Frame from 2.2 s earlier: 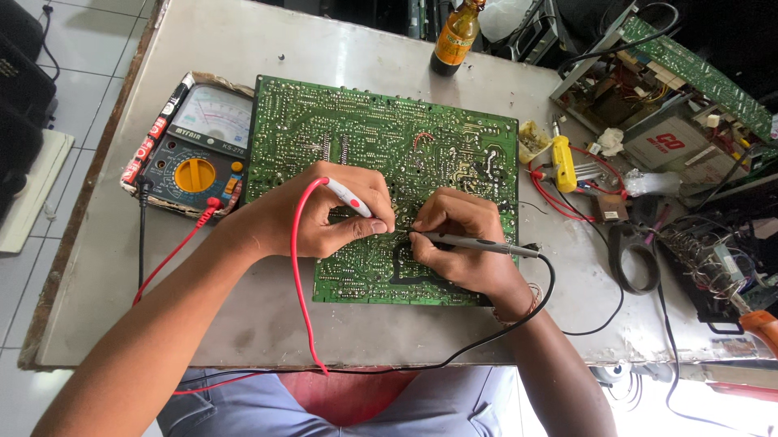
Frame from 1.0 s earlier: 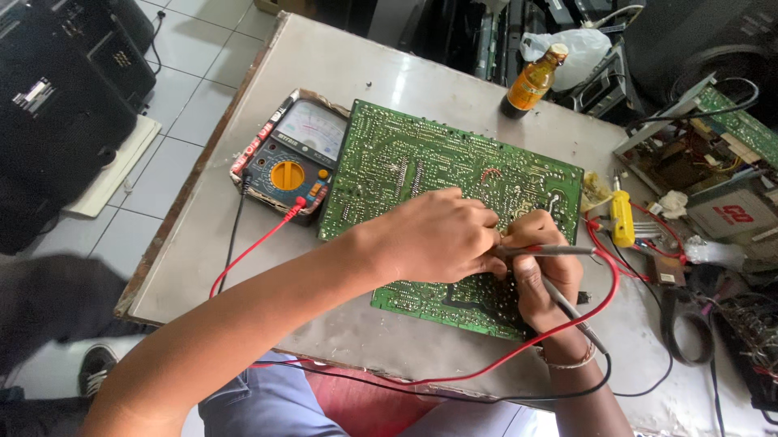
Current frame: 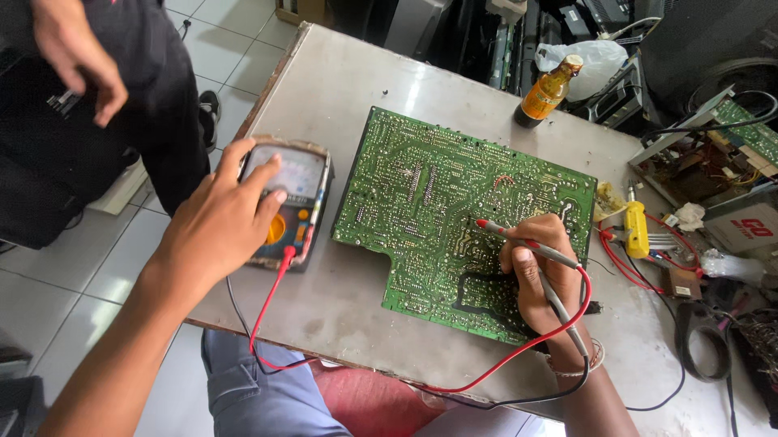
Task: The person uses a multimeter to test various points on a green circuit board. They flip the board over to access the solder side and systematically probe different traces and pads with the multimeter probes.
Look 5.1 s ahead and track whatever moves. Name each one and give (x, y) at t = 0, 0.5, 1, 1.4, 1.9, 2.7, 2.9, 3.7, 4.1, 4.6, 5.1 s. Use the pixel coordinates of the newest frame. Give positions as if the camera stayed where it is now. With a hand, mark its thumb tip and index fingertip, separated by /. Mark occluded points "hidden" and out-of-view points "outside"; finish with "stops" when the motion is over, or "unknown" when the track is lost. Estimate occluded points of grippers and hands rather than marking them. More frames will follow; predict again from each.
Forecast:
analog multimeter with yellow dial: (280, 204) (284, 237) (334, 223) (450, 202) (419, 166) stops
test probe with red lead: (528, 244) (525, 244) (521, 243) (576, 244) (562, 247) (554, 246) (499, 269) (435, 297) (421, 305) stops
test probe with black lead: (556, 305) (557, 306) (553, 305) (595, 319) (590, 322) (573, 301) (574, 298) (553, 280) stops
left hand: (279, 195)/(277, 162) (321, 270)/(270, 192) (388, 260)/(311, 167) (492, 239)/(428, 146) (460, 201)/(401, 119) (508, 224)/(575, 217) (504, 276)/(502, 268) (443, 255)/(422, 280) (441, 251)/(418, 285) (437, 256)/(419, 288) (434, 253)/(418, 287)
right hand: (523, 247)/(513, 240) (520, 249)/(510, 240) (519, 248)/(509, 239) (571, 247)/(563, 239) (562, 251)/(548, 241) (525, 269)/(573, 229) (516, 263)/(541, 269) (493, 264)/(500, 261) (495, 262)/(509, 271) stops

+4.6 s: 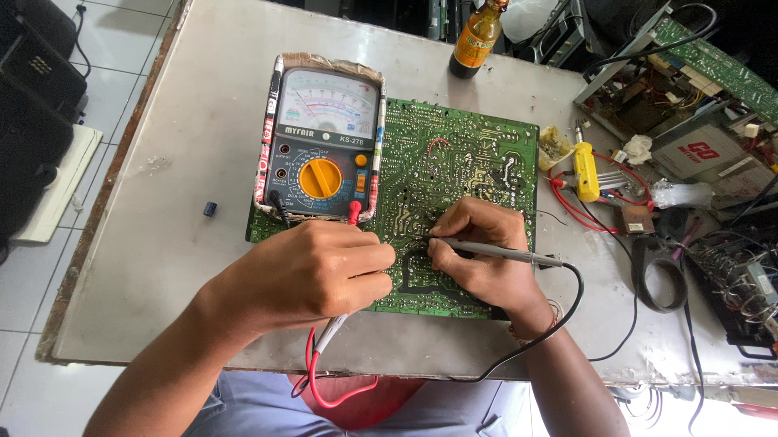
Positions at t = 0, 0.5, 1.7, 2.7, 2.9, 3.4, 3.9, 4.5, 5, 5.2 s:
test probe with red lead: (345, 310) (345, 308) (345, 307) (344, 306) (344, 307) (345, 306) (345, 306) (345, 306) (385, 242) (409, 193)
test probe with black lead: (492, 251) (491, 251) (489, 251) (488, 251) (488, 252) (487, 252) (488, 252) (488, 252) (520, 226) (519, 222)
left hand: (361, 247)/(342, 289) (357, 244)/(340, 288) (351, 245)/(339, 287) (352, 245)/(338, 285) (352, 245)/(338, 287) (352, 243)/(340, 285) (351, 244)/(341, 286) (352, 245)/(343, 285) (398, 204)/(390, 233) (421, 178)/(412, 189)
right hand: (433, 240)/(444, 245) (433, 241)/(445, 246) (428, 240)/(441, 246) (429, 239)/(442, 247) (428, 239)/(442, 247) (429, 239)/(441, 245) (428, 238)/(444, 246) (428, 239)/(444, 246) (458, 210)/(472, 202) (476, 201)/(479, 191)

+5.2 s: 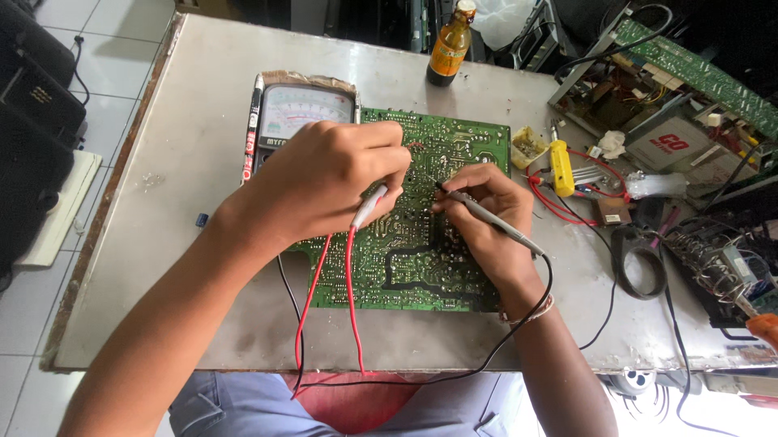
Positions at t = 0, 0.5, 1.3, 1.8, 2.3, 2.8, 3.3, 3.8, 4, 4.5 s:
test probe with red lead: (378, 194) (363, 202) (369, 220) (373, 234) stops
test probe with black lead: (487, 217) (476, 215) (473, 213) (473, 216) (474, 213) (473, 213) (468, 211) (468, 213) (475, 210) (463, 205)
left hand: (389, 180)/(379, 190) (378, 185)/(372, 195) (365, 200)/(368, 218) (377, 199)/(371, 222) stops
right hand: (448, 200)/(448, 190) (438, 196)/(446, 190) (434, 197)/(445, 196) (434, 198)/(443, 197) (438, 195)/(446, 195) (436, 195)/(447, 196) (429, 195)/(438, 193) (432, 197)/(443, 197) (438, 192)/(456, 190) (443, 193)/(451, 195)

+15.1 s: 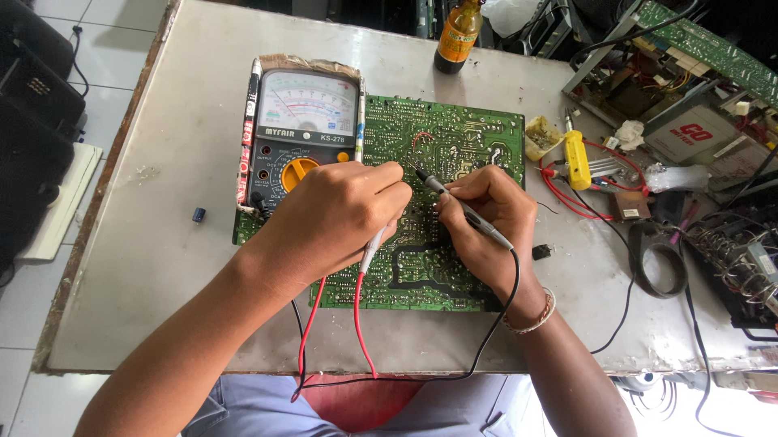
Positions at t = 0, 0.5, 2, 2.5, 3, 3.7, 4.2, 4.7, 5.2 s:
test probe with black lead: (464, 210) (468, 209) (467, 208) (466, 209) (497, 201) (472, 190) stops
right hand: (444, 196)/(455, 203) (448, 195)/(456, 201) (449, 192)/(458, 200) (446, 195)/(455, 201) (509, 172)/(481, 178) (477, 193)/(479, 192) (484, 202)/(483, 197) stops

